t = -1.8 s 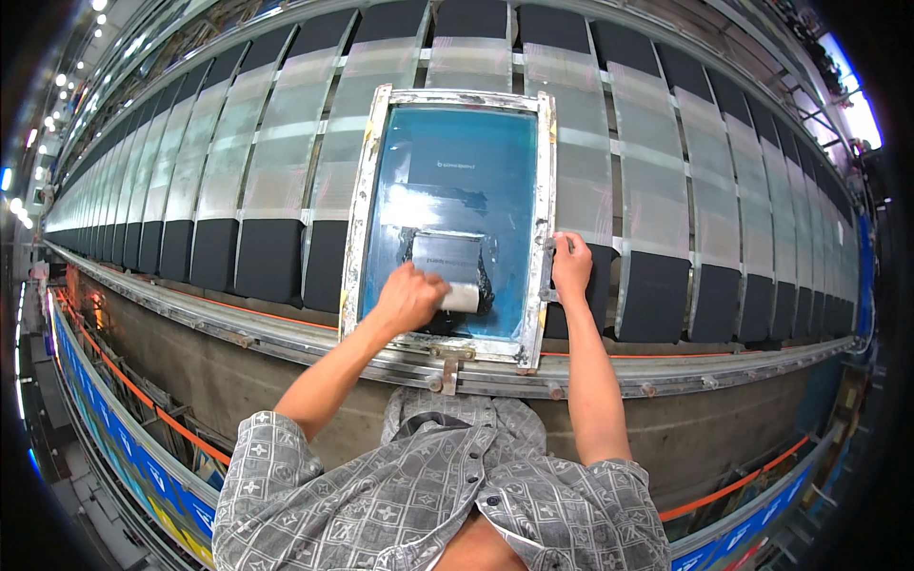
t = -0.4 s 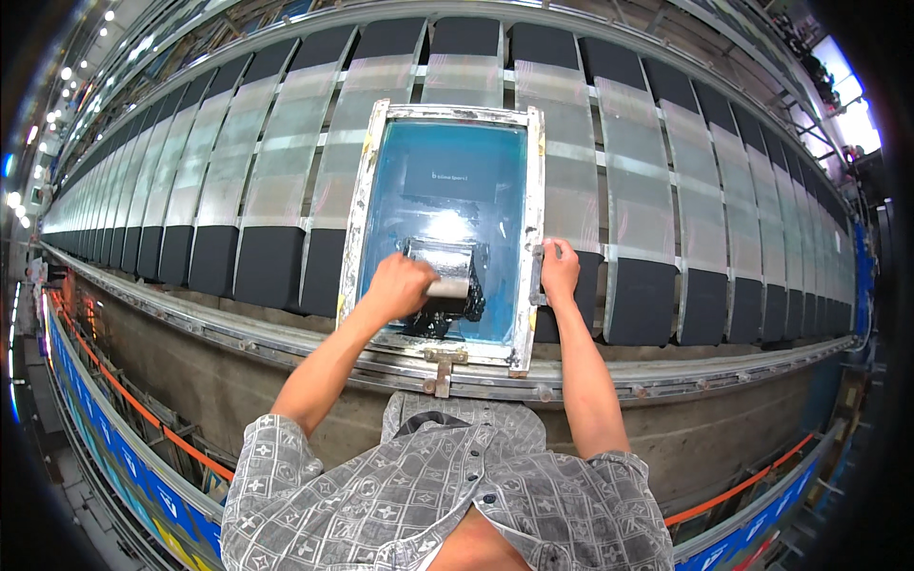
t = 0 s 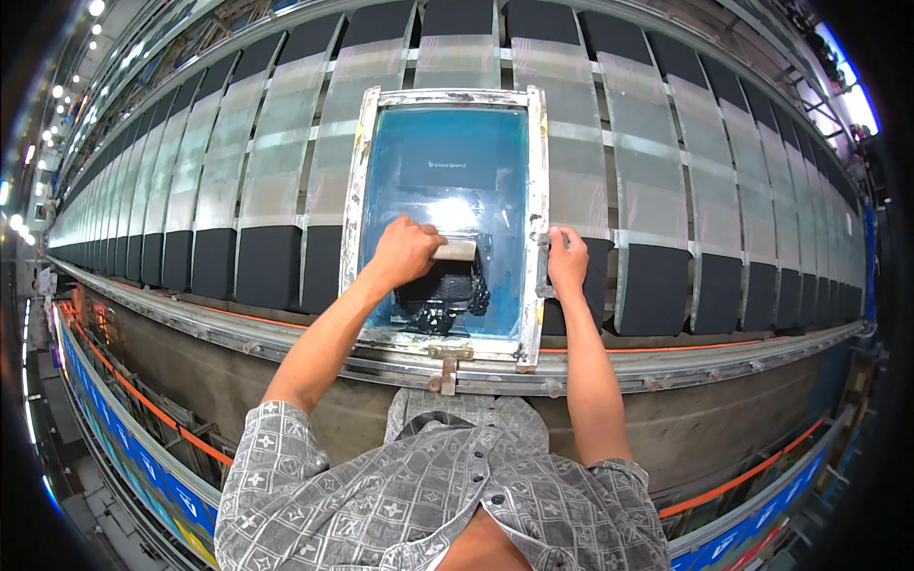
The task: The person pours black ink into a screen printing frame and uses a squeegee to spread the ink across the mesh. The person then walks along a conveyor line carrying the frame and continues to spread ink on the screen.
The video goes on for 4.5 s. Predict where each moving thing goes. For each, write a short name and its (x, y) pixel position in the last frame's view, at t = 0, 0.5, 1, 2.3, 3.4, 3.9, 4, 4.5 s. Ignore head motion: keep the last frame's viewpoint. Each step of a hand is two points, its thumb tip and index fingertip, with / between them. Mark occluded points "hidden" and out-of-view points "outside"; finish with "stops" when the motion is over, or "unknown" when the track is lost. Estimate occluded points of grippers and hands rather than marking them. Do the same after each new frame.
screen printing frame with blue mesh: (447, 221) (449, 223) (435, 219) (361, 218) (287, 218) (291, 219) stops
small hand squeegee: (448, 250) (443, 293) (425, 320) (349, 308) (276, 296) (281, 237) (279, 248) (275, 255)
left hand: (427, 258)/(441, 244) (424, 298)/(435, 285) (405, 332)/(422, 309) (330, 310)/(343, 295) (263, 306)/(270, 291) (267, 248)/(275, 234) (265, 259)/(274, 245) (262, 265)/(269, 254)
right hand: (553, 228)/(553, 232) (556, 227)/(555, 230) (548, 213)/(548, 216) (459, 222)/(462, 225) (364, 217)/(370, 219) stops

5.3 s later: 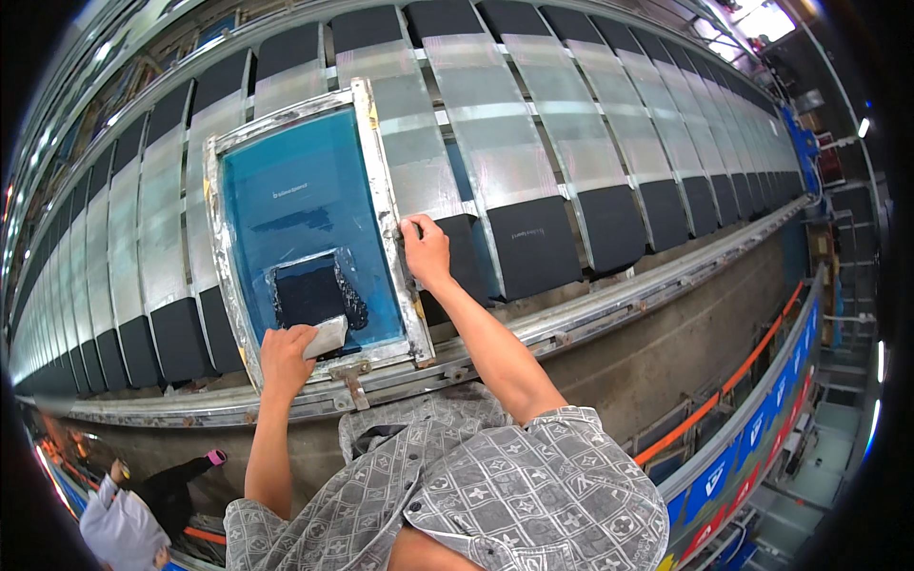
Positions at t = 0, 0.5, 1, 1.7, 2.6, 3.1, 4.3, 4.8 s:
screen printing frame with blue mesh: (310, 236) (303, 248) (311, 248) (290, 251) (239, 270) (244, 270) (178, 288) (185, 292)
small hand squeegee: (320, 337) (305, 273) (326, 332) (304, 340) (235, 294) (253, 352) (183, 362) (182, 320)
left hand: (309, 357)/(314, 334) (294, 288)/(301, 269) (310, 347)/(317, 325) (293, 364)/(294, 336) (224, 309)/(229, 291) (239, 360)/(244, 344) (177, 372)/(178, 357) (173, 332)/(176, 318)
right hand: (404, 222)/(405, 222) (404, 221)/(407, 223) (409, 223)/(410, 227) (382, 212)/(386, 218) (319, 245)/(324, 246) (323, 245)/(328, 247) (230, 273)/(239, 273) (241, 273)/(248, 275)

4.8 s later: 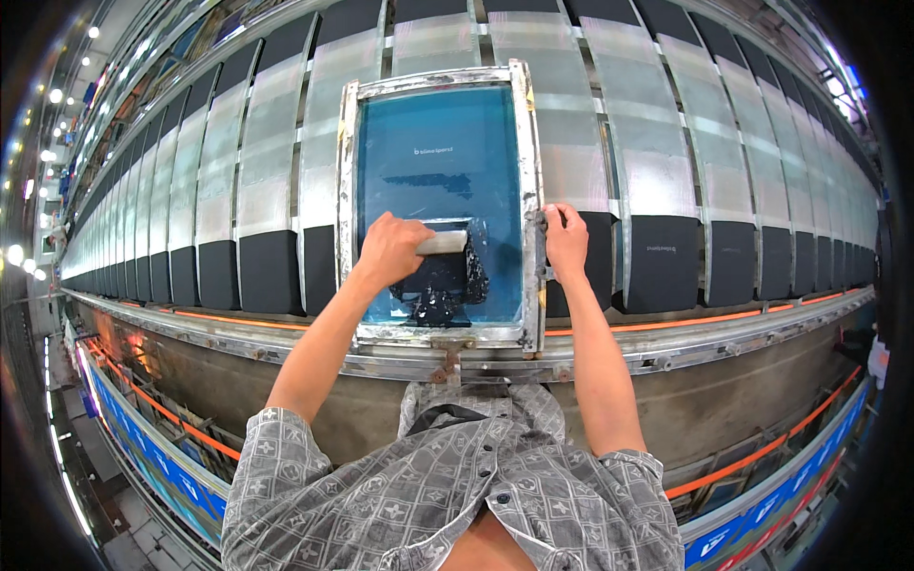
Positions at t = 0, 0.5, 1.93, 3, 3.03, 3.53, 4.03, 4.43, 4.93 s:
screen printing frame with blue mesh: (440, 207) (441, 204) (353, 212) (357, 219) (357, 218) (358, 214) (310, 213) (284, 219) (289, 224)
small hand squeegee: (438, 241) (438, 250) (369, 279) (349, 298) (350, 299) (348, 244) (303, 293) (276, 276) (281, 265)
left hand: (416, 255)/(430, 238) (416, 266)/(430, 249) (356, 276)/(371, 278) (332, 309)/(340, 294) (333, 310)/(340, 295) (331, 257)/(343, 241) (293, 308)/(297, 288) (266, 284)/(269, 274) (268, 274)/(276, 262)
right hand: (550, 207)/(548, 211) (552, 205)/(549, 207) (449, 202)/(454, 203) (457, 210)/(460, 211) (458, 209)/(460, 210) (457, 205)/(461, 207) (399, 204)/(404, 205) (355, 210)/(365, 211) (360, 214)/(369, 215)

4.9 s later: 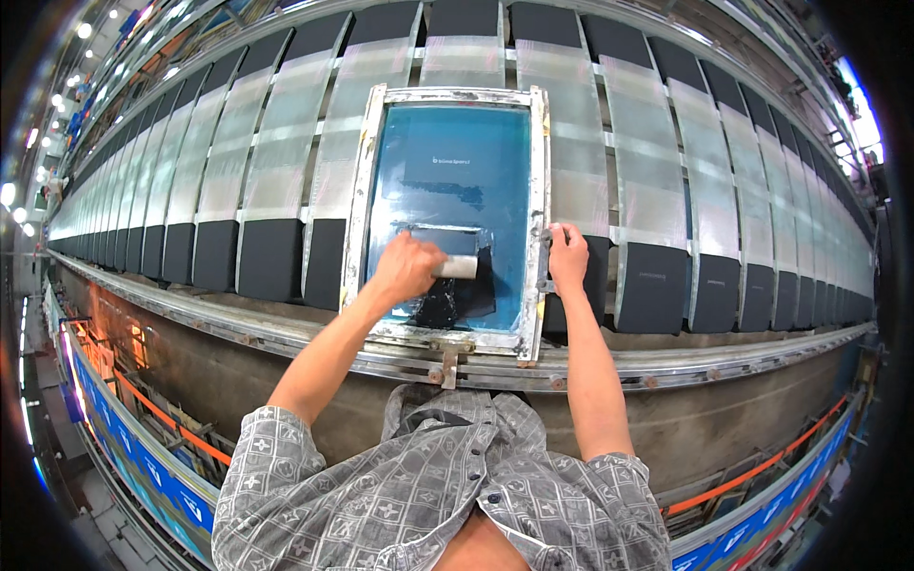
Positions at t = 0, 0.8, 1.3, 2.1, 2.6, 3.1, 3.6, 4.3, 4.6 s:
screen printing frame with blue mesh: (448, 218) (446, 219) (362, 205) (362, 212) (364, 214) (347, 208) (298, 210) stops
small hand squeegee: (450, 266) (448, 276) (349, 290) (356, 241) (354, 242) (329, 292) (275, 281) (282, 279) (279, 238)
left hand: (426, 274)/(442, 261) (422, 285)/(442, 270) (334, 306)/(346, 286) (340, 249)/(351, 237) (335, 251)/(344, 239) (311, 303)/(319, 286) (265, 283)/(269, 275) (268, 285)/(276, 271) (267, 245)/(274, 235)
right hand: (556, 226)/(554, 228) (554, 223)/(551, 225) (461, 213)/(462, 214) (459, 216)/(463, 221) (460, 214)/(464, 218) (443, 203)/(445, 207) (374, 211)/(383, 213) stops

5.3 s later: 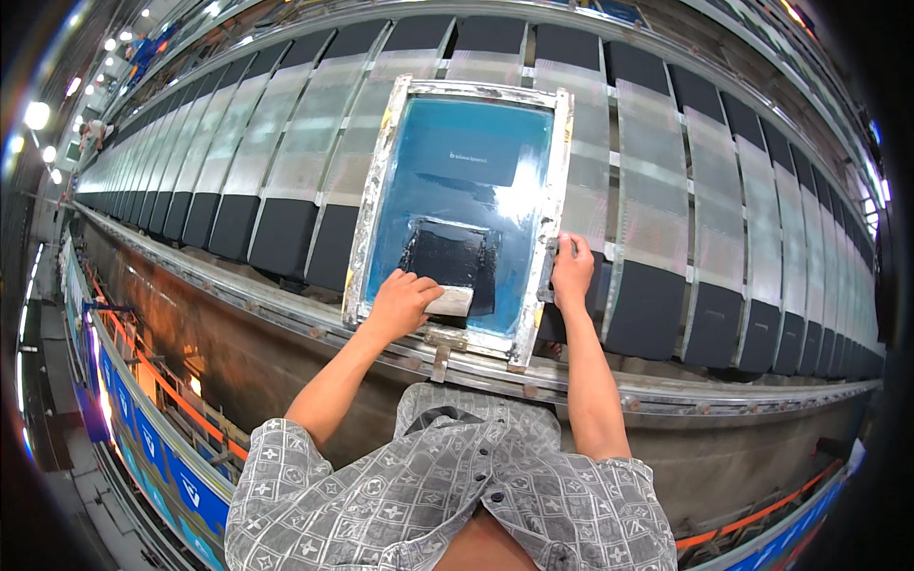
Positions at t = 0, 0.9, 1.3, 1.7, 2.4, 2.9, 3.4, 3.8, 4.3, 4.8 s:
screen printing frame with blue mesh: (461, 216) (450, 217) (450, 217) (430, 211) (356, 200) (353, 202) (353, 204) (311, 192) (285, 192) (282, 196)
small hand squeegee: (444, 300) (444, 276) (449, 242) (419, 302) (362, 241) (360, 261) (364, 221) (317, 267) (271, 233) (260, 220)
left hand: (424, 314)/(443, 293) (422, 284)/(438, 269) (427, 249)/(441, 239) (394, 313)/(413, 290) (348, 247)/(355, 237) (341, 267)/(352, 255) (351, 232)/(360, 220) (302, 279)/(313, 259) (264, 246)/(263, 237) (261, 234)/(256, 235)
right hand: (565, 238)/(563, 240) (558, 242)/(555, 246) (554, 238)/(553, 241) (549, 221)/(548, 225) (470, 220)/(472, 223) (469, 225)/(468, 228) (468, 219)/(468, 221) (428, 204)/(429, 207) (386, 203)/(392, 206) (382, 203)/(389, 206)

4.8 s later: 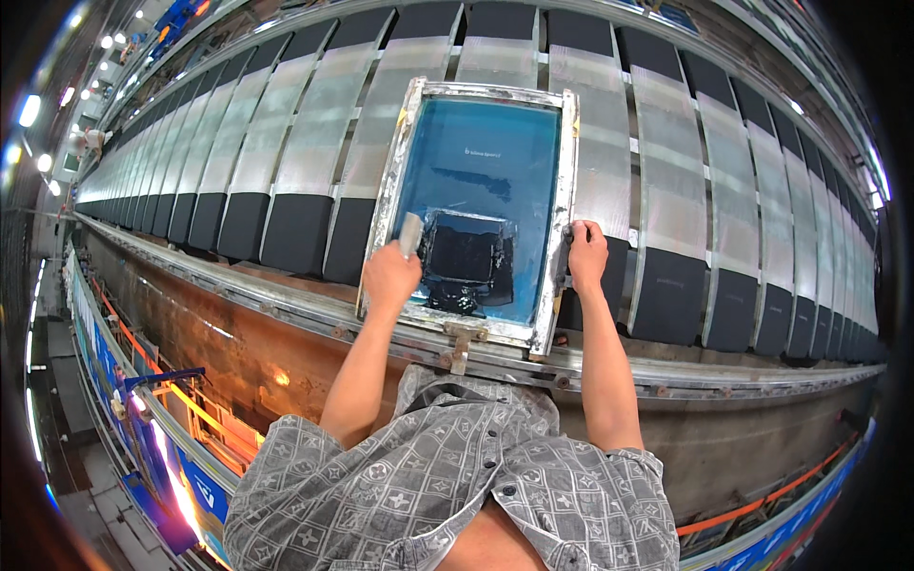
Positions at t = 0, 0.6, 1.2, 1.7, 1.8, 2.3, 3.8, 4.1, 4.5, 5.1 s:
screen printing frame with blue mesh: (474, 211) (504, 212) (589, 264) hidden hidden hidden hidden hidden hidden hidden
small hand squeegee: (408, 238) (374, 248) hidden hidden hidden hidden hidden hidden hidden hidden
left hand: (414, 257)/(401, 258) (376, 252)/(370, 246) (658, 374)/(660, 373) (719, 414)/(716, 403) (742, 416)/(740, 406) (780, 393)/(777, 386) (839, 375)/(838, 373) (857, 391)/(855, 390) unknown
right hand: (579, 224)/(576, 225) (571, 233)/(586, 221) (623, 447)/(624, 439) (700, 458)/(698, 457) (678, 469)/(672, 470) (735, 466)/(727, 466) (843, 427)/(841, 426) (830, 434)/(828, 434) (848, 422)/(847, 421) unknown

